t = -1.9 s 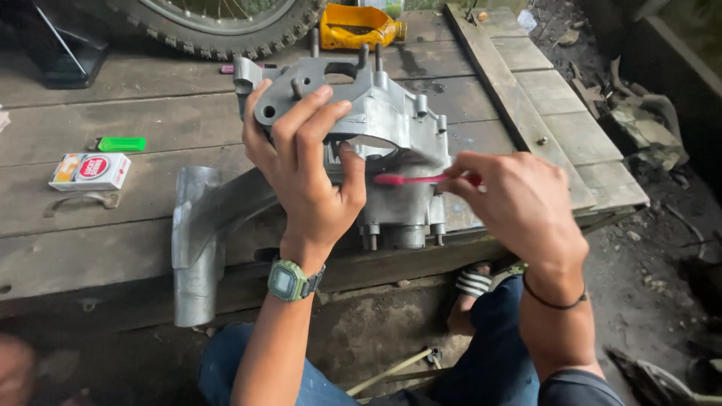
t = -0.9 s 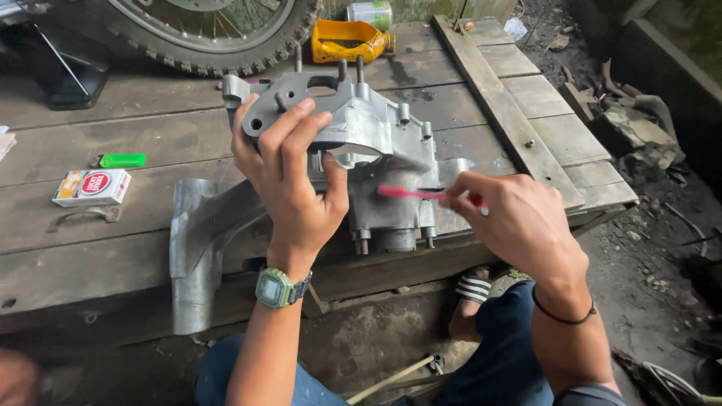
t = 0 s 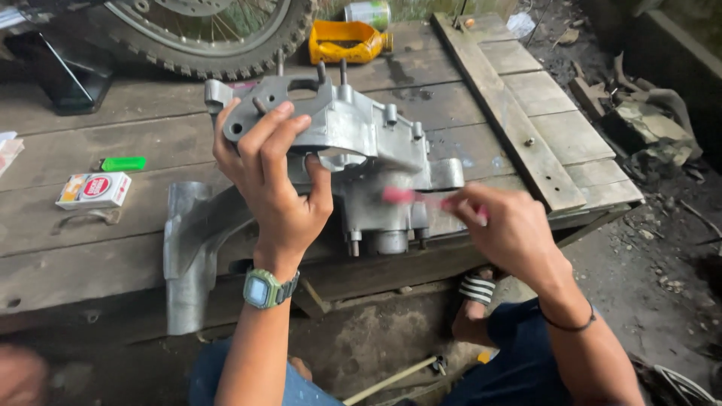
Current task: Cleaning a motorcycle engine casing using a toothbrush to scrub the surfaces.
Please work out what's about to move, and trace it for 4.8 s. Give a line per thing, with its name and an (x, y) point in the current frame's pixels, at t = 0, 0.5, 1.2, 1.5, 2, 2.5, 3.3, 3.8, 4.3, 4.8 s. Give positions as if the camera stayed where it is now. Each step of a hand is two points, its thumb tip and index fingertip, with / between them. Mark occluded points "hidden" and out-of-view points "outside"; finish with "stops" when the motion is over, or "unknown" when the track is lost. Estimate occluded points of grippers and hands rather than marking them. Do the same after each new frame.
pink toothbrush: (435, 202) (424, 217) (426, 216) (437, 216) (416, 200) (436, 189) (403, 216) (425, 191) (438, 175) (430, 173)
right hand: (450, 210)/(449, 207) (444, 224)/(433, 216) (452, 234)/(446, 204) (466, 234)/(473, 229) (455, 206)/(437, 210) (460, 197)/(455, 195) (423, 224)/(423, 224) (439, 196)/(446, 192) (437, 180)/(474, 155) (432, 173)/(458, 161)

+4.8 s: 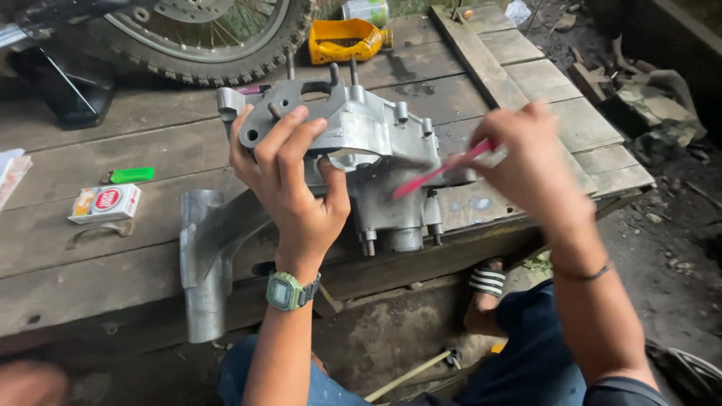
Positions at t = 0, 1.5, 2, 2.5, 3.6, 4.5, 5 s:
pink toothbrush: (444, 168) (450, 168) (425, 190) (432, 196) (445, 201) (434, 212) (444, 212)
right hand: (446, 169)/(472, 155) (453, 168)/(483, 162) (435, 187)/(451, 184) (446, 181)/(455, 187) (472, 211)/(463, 210) (455, 226)/(452, 222) (476, 229)/(476, 226)

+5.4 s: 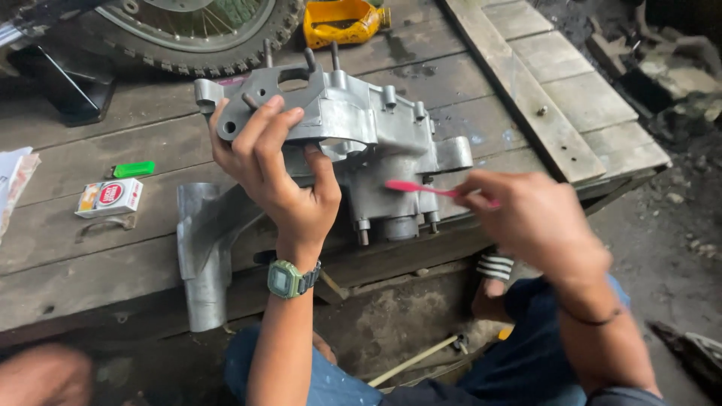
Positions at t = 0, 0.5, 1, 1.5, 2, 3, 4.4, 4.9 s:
pink toothbrush: (441, 193) (428, 193) (415, 189) (443, 188) (410, 194) (430, 189) (463, 172) (427, 196)
right hand: (468, 204)/(461, 200) (445, 201)/(446, 198) (430, 197)/(433, 194) (461, 191)/(467, 195) (424, 200)/(424, 198) (438, 192)/(450, 192) (480, 172)/(480, 173) (449, 194)/(443, 193)

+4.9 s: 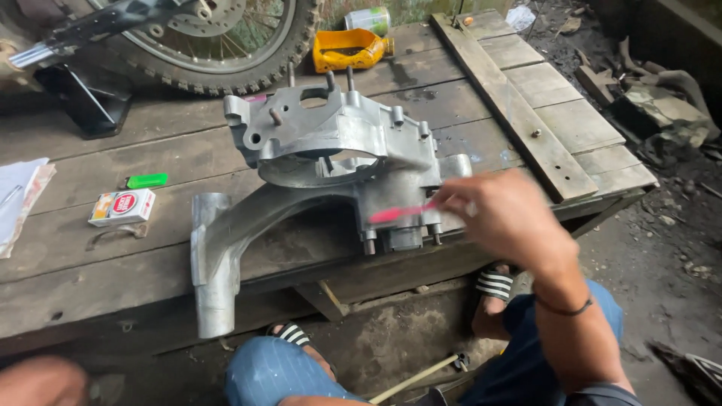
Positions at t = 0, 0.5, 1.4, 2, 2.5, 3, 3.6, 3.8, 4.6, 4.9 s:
pink toothbrush: (421, 210) (424, 192) (441, 161) (435, 178) (396, 214) (419, 197) (435, 196) (428, 209) (407, 230) (413, 229)
right hand: (441, 208)/(436, 207) (424, 198)/(451, 192) (436, 166)/(470, 152) (431, 185)/(464, 169) (404, 212)/(416, 207) (434, 202)/(436, 204) (441, 206)/(453, 209) (448, 217)/(446, 218) (415, 239)/(424, 239) (419, 237)/(426, 236)

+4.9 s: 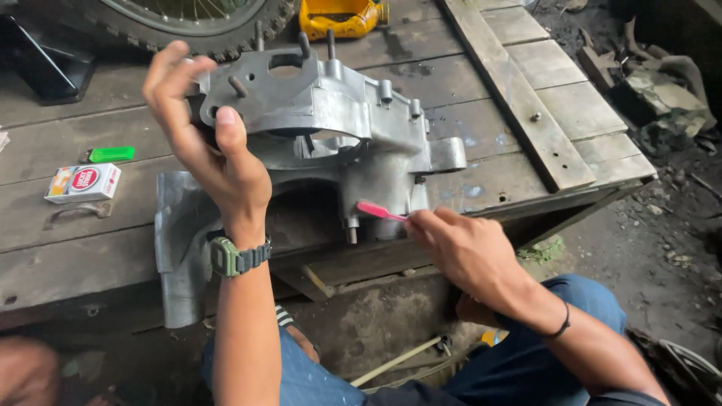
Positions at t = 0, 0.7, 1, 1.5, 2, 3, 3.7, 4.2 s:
pink toothbrush: (404, 220) (434, 181) (432, 185) (409, 213) (409, 217) (418, 191) (419, 194) (424, 180)
left hand: (221, 112)/(212, 68) (220, 113)/(232, 72) stops
right hand: (410, 229)/(418, 228) (437, 192)/(449, 198) (434, 196)/(450, 201) (424, 225)/(426, 225) (431, 224)/(434, 227) (436, 196)/(435, 203) (441, 206)/(441, 209) (428, 191)/(437, 194)

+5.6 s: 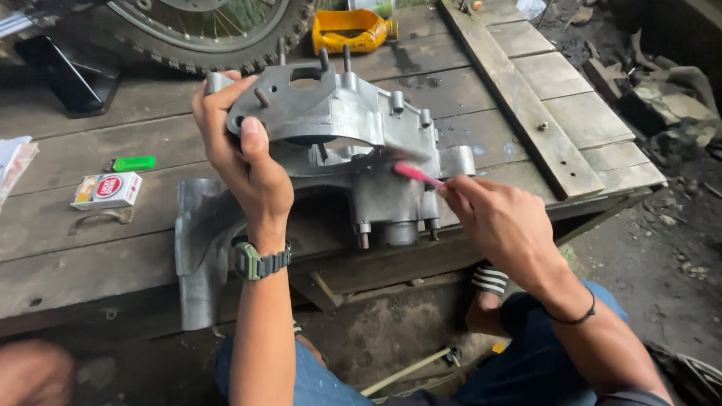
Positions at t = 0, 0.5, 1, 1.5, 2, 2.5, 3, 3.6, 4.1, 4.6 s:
pink toothbrush: (440, 185) (423, 209) (414, 221) (437, 188) (434, 191) (417, 218) (415, 221) (412, 224) (433, 189) (431, 194)
right hand: (440, 196)/(456, 200) (438, 213)/(438, 215) (425, 232)/(428, 231) (448, 198)/(453, 204) (438, 200)/(448, 206) (430, 226)/(431, 231) (428, 232)/(428, 231) (415, 234)/(430, 233) (438, 199)/(444, 203) (447, 201)/(446, 207)

